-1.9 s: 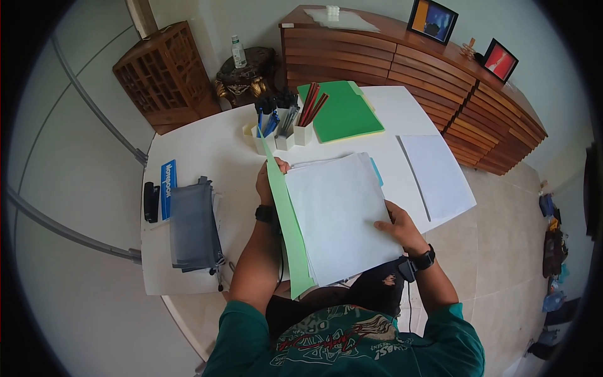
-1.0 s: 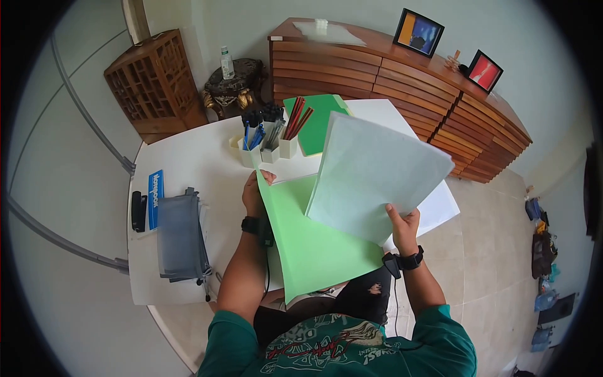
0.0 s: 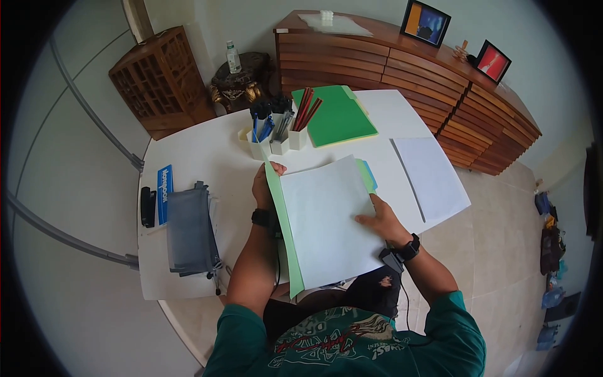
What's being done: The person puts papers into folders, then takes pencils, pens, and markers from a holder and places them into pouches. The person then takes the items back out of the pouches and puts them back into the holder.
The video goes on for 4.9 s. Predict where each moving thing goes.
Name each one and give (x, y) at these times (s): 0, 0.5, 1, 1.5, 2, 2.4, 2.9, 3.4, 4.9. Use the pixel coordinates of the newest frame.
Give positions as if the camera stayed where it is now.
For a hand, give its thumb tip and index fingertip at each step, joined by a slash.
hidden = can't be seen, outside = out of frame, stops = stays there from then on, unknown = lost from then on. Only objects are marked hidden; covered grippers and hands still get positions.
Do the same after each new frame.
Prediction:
green file folder: (288, 231) (314, 222) (341, 218) (340, 219) (337, 219) (337, 219) (337, 219) hidden hidden
white paper sheets: (332, 220) (344, 210) hidden hidden hidden hidden hidden hidden hidden
green file folder: (337, 117) (337, 117) (337, 117) (337, 117) (337, 117) (325, 116) (355, 136) (335, 219) (338, 217)
left hand: (277, 170)/(276, 170) (279, 165)/(281, 165) (300, 181)/(300, 172) (305, 183)/(303, 174) (304, 184)/(308, 177) (302, 184)/(308, 177) (302, 183)/(307, 175) (307, 181)/(302, 166) (313, 187)/(306, 167)
right hand: (356, 219)/(360, 198) (364, 256)/(362, 211) (363, 278)/(362, 231) (380, 262)/(379, 222) (337, 153)/(332, 127) (345, 144)/(340, 131) (389, 150)/(382, 148) (360, 271)/(344, 263) (361, 202)/(363, 177)

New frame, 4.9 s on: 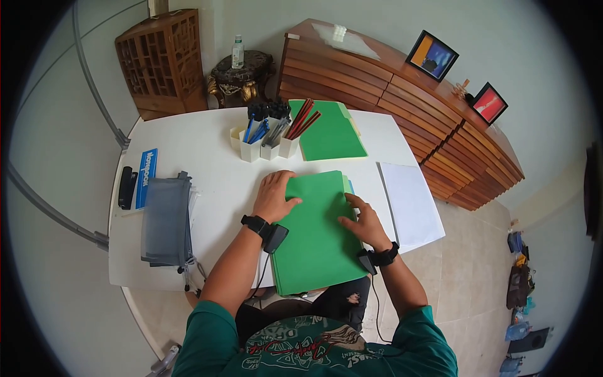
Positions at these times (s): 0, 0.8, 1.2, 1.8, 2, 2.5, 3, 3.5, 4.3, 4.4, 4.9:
green file folder: (318, 231) (314, 231) (314, 229) (314, 229) (315, 229) (315, 229) (317, 229) (306, 231) (264, 236) (265, 237) (320, 227)
white paper sheets: (411, 204) (411, 204) (411, 204) (411, 204) (411, 204) (410, 200) (407, 199) (413, 185) (310, 230) (311, 231) hidden
left hand: (297, 198)/(293, 176) (265, 172)/(268, 168) (264, 171)/(268, 168) (265, 173)/(268, 169) (264, 173)/(269, 169) (264, 173)/(268, 169) (264, 173)/(268, 169) (260, 170)/(262, 172) (263, 167)/(263, 164) (261, 166)/(264, 163) (277, 181)/(278, 171)
right hand: (342, 219)/(348, 195) (398, 225)/(404, 222) (397, 223)/(405, 222) (400, 223)/(404, 223) (401, 222)/(404, 223) (401, 222)/(405, 223) (406, 220)/(407, 214) (424, 208)/(424, 210) (347, 241)/(354, 224) (345, 242)/(354, 226) (374, 247)/(377, 238)

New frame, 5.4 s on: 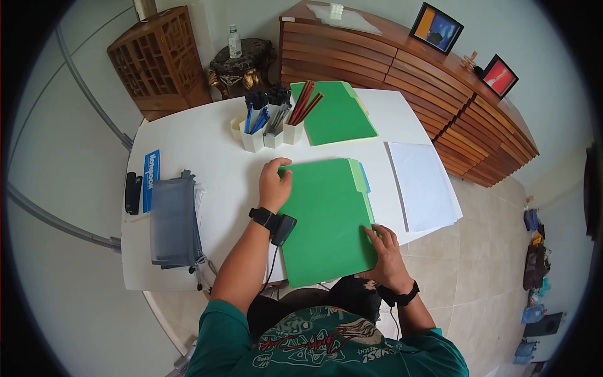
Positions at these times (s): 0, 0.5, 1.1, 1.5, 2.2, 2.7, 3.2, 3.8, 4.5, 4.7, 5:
green file folder: (336, 114) (336, 114) (332, 109) (361, 125) (337, 219) (336, 215) (327, 217) (322, 220) (280, 232) (290, 221) (303, 224)
white paper sheets: (423, 185) (423, 185) (423, 185) (423, 185) (423, 185) (423, 185) (426, 183) (445, 171) (325, 220) (338, 217) (346, 212)
left hand: (289, 172)/(288, 164) (300, 182)/(300, 170) (297, 179)/(299, 170) (296, 178)/(297, 168) (302, 184)/(299, 163) (284, 169)/(285, 165) (271, 164)/(277, 160) (269, 165)/(271, 161) (266, 163)/(266, 167) (271, 162)/(272, 162) (272, 162)/(274, 161)
right hand: (360, 275)/(368, 226) (376, 231)/(372, 198) (342, 140)/(340, 133) (389, 154)/(385, 150) (344, 282)/(337, 275) (401, 232)/(407, 221) (416, 216)/(417, 212) (454, 213)/(453, 206) (365, 255)/(379, 230) (361, 265)/(379, 230) (355, 280)/(375, 229)

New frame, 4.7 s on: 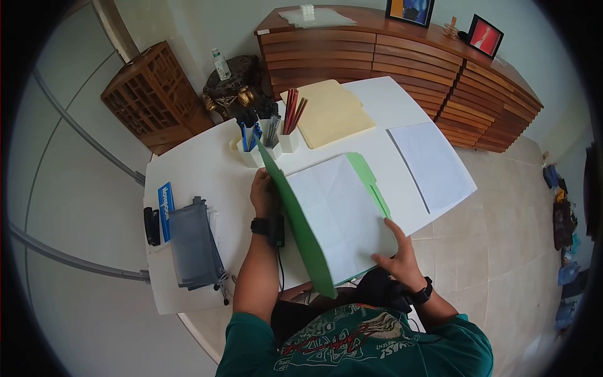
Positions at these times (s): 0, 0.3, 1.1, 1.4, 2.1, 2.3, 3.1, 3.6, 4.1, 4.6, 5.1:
green file folder: (301, 226) (315, 227) (339, 218) (335, 220) (336, 219) (336, 219) (336, 219) hidden hidden hidden hidden
manila file folder: (332, 114) (332, 114) (332, 114) (332, 114) (332, 114) (332, 114) (362, 143) (346, 217) stops
left hand: (272, 174)/(273, 174) (273, 173)/(274, 172) (285, 177)/(284, 171) (288, 180)/(288, 173) (297, 183)/(293, 173) (297, 184)/(294, 173) (293, 179)/(290, 170) (304, 185)/(297, 167) (308, 189)/(301, 172) (314, 191)/(302, 171) (309, 188)/(299, 169)
right hand: (375, 258)/(388, 219) (371, 274)/(382, 220) (375, 274)/(388, 215) (379, 274)/(370, 236) (378, 215)/(373, 186) (342, 161)/(333, 134) (382, 188)/(367, 180) (351, 281)/(333, 270) (351, 280)/(333, 271) (362, 246)/(355, 225) (370, 210)/(364, 192)

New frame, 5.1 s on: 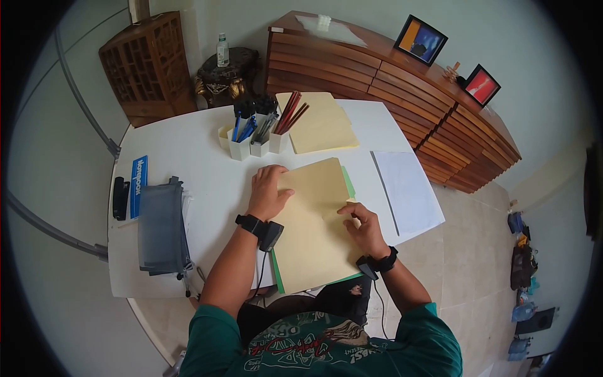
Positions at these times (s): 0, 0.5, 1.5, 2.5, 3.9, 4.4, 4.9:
manila file folder: (316, 225) (321, 225) (321, 227) (316, 221) (268, 240) (317, 225) (318, 226)
white paper sheets: (407, 191) (407, 191) (406, 186) (406, 186) (311, 226) hidden hidden
left hand: (291, 192)/(285, 171) (281, 188)/(281, 174) (281, 188)/(281, 174) (271, 177)/(271, 171) (258, 169)/(257, 171) (268, 175)/(268, 167) (282, 185)/(284, 173)
right hand: (347, 223)/(344, 205) (395, 213)/(401, 206) (398, 211)/(401, 208) (411, 205)/(410, 205) (353, 246)/(356, 225) (374, 260)/(380, 230) (355, 277)/(354, 240)

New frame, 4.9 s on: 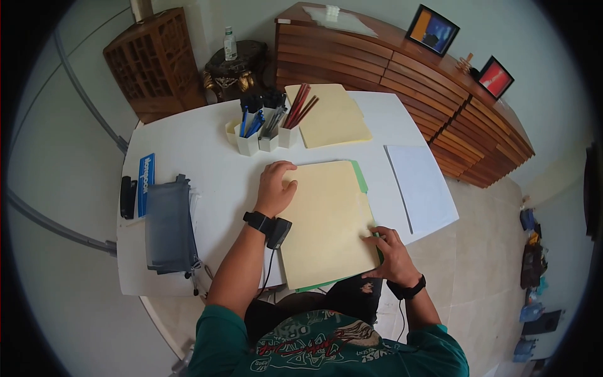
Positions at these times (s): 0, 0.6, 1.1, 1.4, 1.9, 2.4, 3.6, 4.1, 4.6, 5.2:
manila file folder: (333, 118) (333, 118) (327, 111) (367, 132) (333, 225) (333, 220) (325, 211) stops
right hand: (366, 277)/(366, 239) (347, 164)/(342, 137) (341, 136)/(334, 131) (399, 159)/(392, 152) (341, 284)/(327, 274) (336, 283)/(323, 271) (416, 221)/(417, 217) (410, 217)/(417, 214) (389, 153)/(390, 146) (385, 147)/(386, 145)

